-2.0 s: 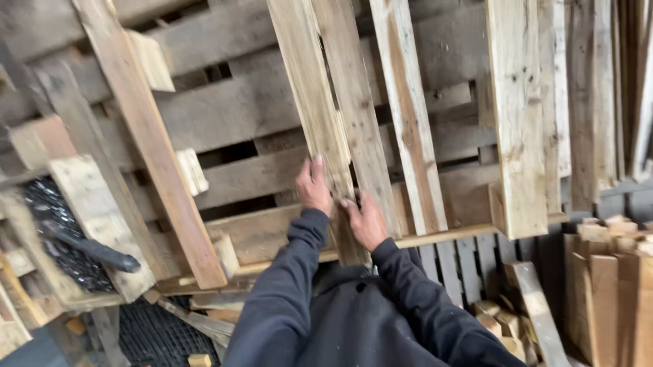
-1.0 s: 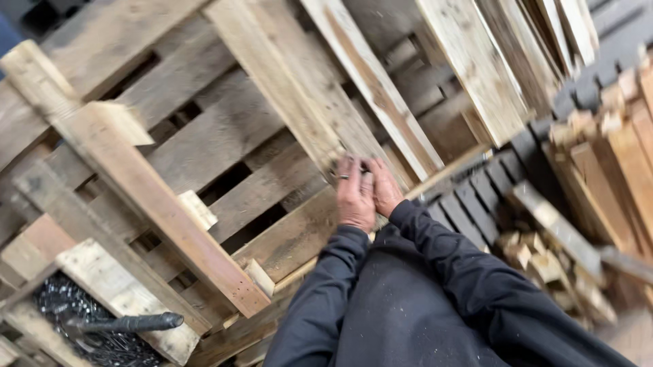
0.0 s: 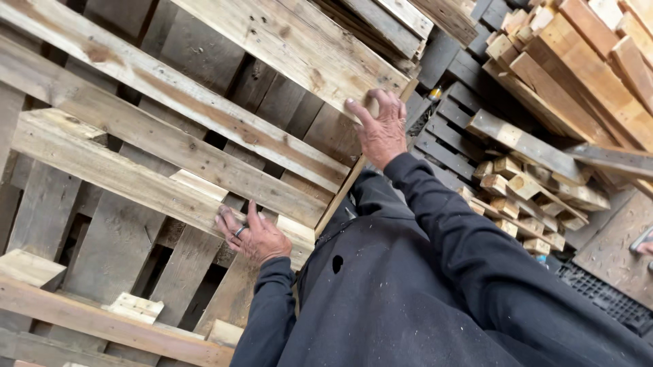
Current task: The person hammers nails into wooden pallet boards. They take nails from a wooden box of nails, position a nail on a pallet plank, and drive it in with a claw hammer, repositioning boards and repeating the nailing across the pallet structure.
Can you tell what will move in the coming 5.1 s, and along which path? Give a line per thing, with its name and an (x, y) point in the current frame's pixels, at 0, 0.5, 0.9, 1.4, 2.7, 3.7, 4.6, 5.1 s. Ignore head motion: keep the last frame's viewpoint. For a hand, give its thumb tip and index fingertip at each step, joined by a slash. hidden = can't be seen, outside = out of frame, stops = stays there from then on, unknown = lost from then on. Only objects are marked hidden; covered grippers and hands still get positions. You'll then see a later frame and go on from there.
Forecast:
narrow pallet runner with blocks: (158, 191) (158, 188) (135, 189) stops
wide pallet runner with blocks: (281, 41) outside (71, 275) stops
left hand: (261, 215)/(251, 201) (283, 188)/(260, 176) (429, 102)/(426, 94) (461, 53)/(451, 56) (374, 31)/(346, 40) (404, 15)/(389, 24) outside/(408, 2) outside
right hand: (357, 130)/(346, 103) (361, 127)/(349, 102) (423, 96)/(416, 82) (459, 29)/(461, 24) (419, 1)/outside outside (474, 24)/(464, 24) (471, 21)/(458, 13)

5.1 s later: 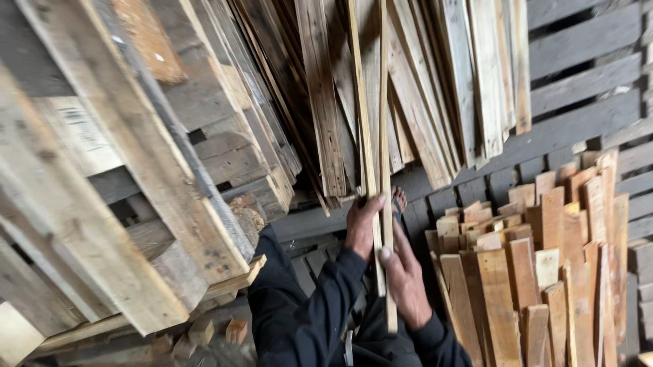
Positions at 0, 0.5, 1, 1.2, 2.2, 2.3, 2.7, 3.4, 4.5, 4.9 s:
pale plank with orange stain: (364, 122) (155, 57) outside outside outside outside outside outside outside outside
pale plank with brown knots: (386, 143) (260, 17) outside (9, 149) outside stops
left hand: (378, 201)/(386, 198) (288, 327)/(319, 228) outside/(13, 284) outside outside outside (10, 261)/outside (1, 322)/outside (211, 308)/(187, 253) (134, 287)/(83, 229)
right hand: (385, 253)/(390, 226) (333, 279)/(330, 240) (66, 224)/outside (93, 203)/(40, 176) (29, 209)/outside (32, 201)/(19, 175) (76, 259)/(36, 235) (221, 254)/(237, 239) (271, 277)/(252, 278) (248, 278)/(228, 283)

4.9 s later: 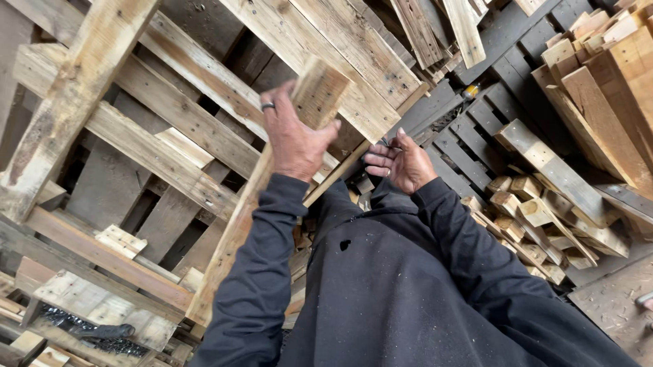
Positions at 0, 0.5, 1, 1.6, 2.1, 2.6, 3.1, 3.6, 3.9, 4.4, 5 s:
pale plank with orange stain: (260, 189) (287, 217) (288, 215) (284, 207) (284, 173) (272, 172) (273, 163) (242, 202) (223, 221) stops
left hand: (341, 124)/(294, 84) (378, 150)/(352, 113) (379, 149)/(353, 112) (340, 158)/(288, 148) (257, 228)/(263, 219) (251, 223)/(260, 221) (245, 218)/(252, 215) (208, 266)/(208, 264) (136, 343)/(137, 337) (118, 357)/(117, 356) outside/(88, 355)
right hand: (402, 128)/(387, 143) (404, 120)/(382, 138) (398, 118)/(394, 140) (406, 94)/(420, 73) (389, 60)/(392, 53) (383, 59)/(387, 49) (384, 54)/(389, 43) (240, 164)/(238, 156) (134, 330)/(125, 335) (120, 334)/(104, 339) (78, 336)/(79, 334)

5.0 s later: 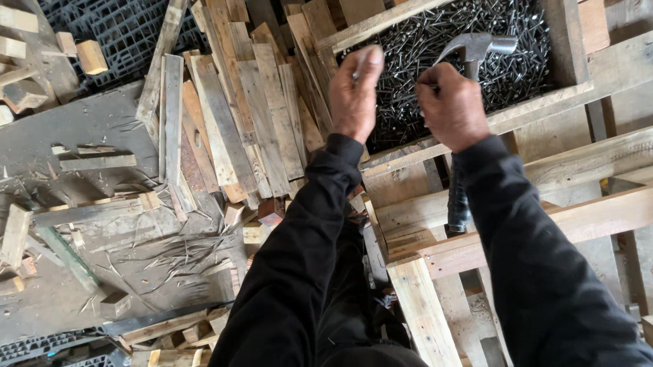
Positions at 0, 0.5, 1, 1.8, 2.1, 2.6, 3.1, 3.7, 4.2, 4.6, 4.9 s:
claw hammer with black grip: (468, 107) (468, 107) (468, 107) (468, 107) (468, 107) (468, 107) (468, 107) (465, 115) (627, 279) outside outside
handful of nails: (357, 74) (388, 100) (374, 99) (396, 95) (389, 96) (365, 104) (406, 105) (405, 118) (523, 274) outside outside
left hand: (376, 56)/(380, 62) (366, 54)/(395, 79) (362, 66)/(380, 72) (376, 71)/(393, 65) (363, 65)/(385, 57) (340, 72)/(363, 77) (405, 74)/(413, 96) (408, 110)/(412, 93) (525, 252)/(528, 256) outside outside
right hand: (421, 85)/(421, 85) (422, 81)/(422, 70) (434, 92)/(435, 98) (407, 112)/(409, 113) (419, 123)/(420, 125) (411, 123)/(418, 110) (432, 105)/(430, 109) (439, 163)/(468, 154) (558, 339)/(560, 311) outside outside

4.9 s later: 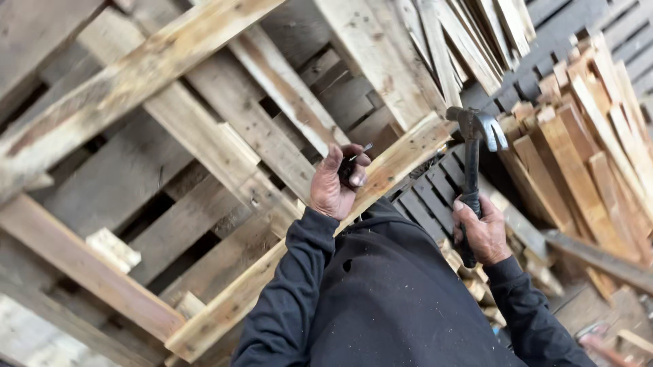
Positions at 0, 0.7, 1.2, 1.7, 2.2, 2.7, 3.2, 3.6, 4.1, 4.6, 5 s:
claw hammer with black grip: (471, 173) (408, 237) (397, 231) (408, 221) (427, 138) (412, 161) (447, 192) (485, 189) (491, 175) outside (586, 180)
handful of nails: (349, 166) (392, 134) (389, 149) (398, 140) (380, 136) (381, 141) (406, 146) (405, 145) (410, 140) (389, 128) (387, 126)
left hand: (339, 147)/(355, 150) (405, 135)/(402, 137) (402, 141)/(394, 141) (413, 136)/(405, 134) (391, 129)/(387, 132) (393, 133)/(386, 135) (425, 141)/(421, 134) (426, 140)/(424, 130) (421, 135)/(423, 126) (392, 122)/(390, 117) (393, 120)/(392, 118)
right hand: (459, 205)/(461, 205) (403, 260)/(403, 262) (424, 239)/(423, 221) (425, 252)/(423, 243) (440, 174)/(439, 182) (425, 192)/(427, 195) (451, 216)/(445, 222) (475, 216)/(464, 217) (494, 203)/(483, 211) (625, 221)/(594, 201) (565, 213)/(547, 216)

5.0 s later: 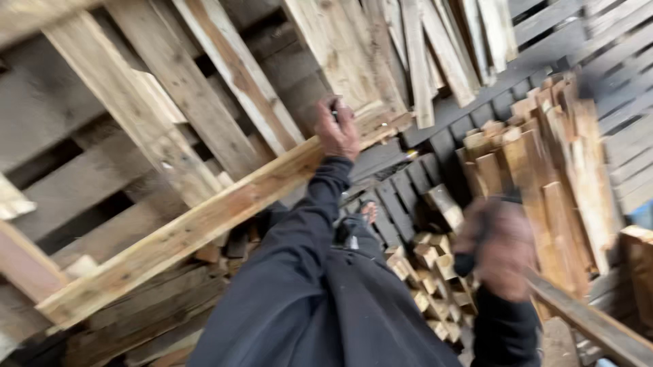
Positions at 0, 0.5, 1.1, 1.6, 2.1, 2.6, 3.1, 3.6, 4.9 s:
claw hammer with black grip: (520, 194) (542, 200) (461, 180) (351, 157) (149, 199) (36, 229) (14, 220) outside (80, 239)
handful of nails: (335, 109) (335, 108) (330, 103) (248, 186) (146, 275) (121, 261) (115, 267) (111, 268) (114, 260)
left hand: (341, 103)/(342, 102) (343, 97)/(341, 100) (330, 84)/(338, 89) (233, 179)/(226, 168) (126, 275)/(134, 263) (98, 260)/(106, 258) (91, 263)/(94, 264) (87, 263)/(89, 266) (85, 262)/(101, 252)
right hand: (495, 225)/(479, 227) (519, 222)/(496, 219) (435, 208)/(426, 205) (357, 192)/(360, 198) (181, 216)/(203, 217) (33, 236)/(87, 222) outside/(22, 180) outside (104, 242)/(130, 225)

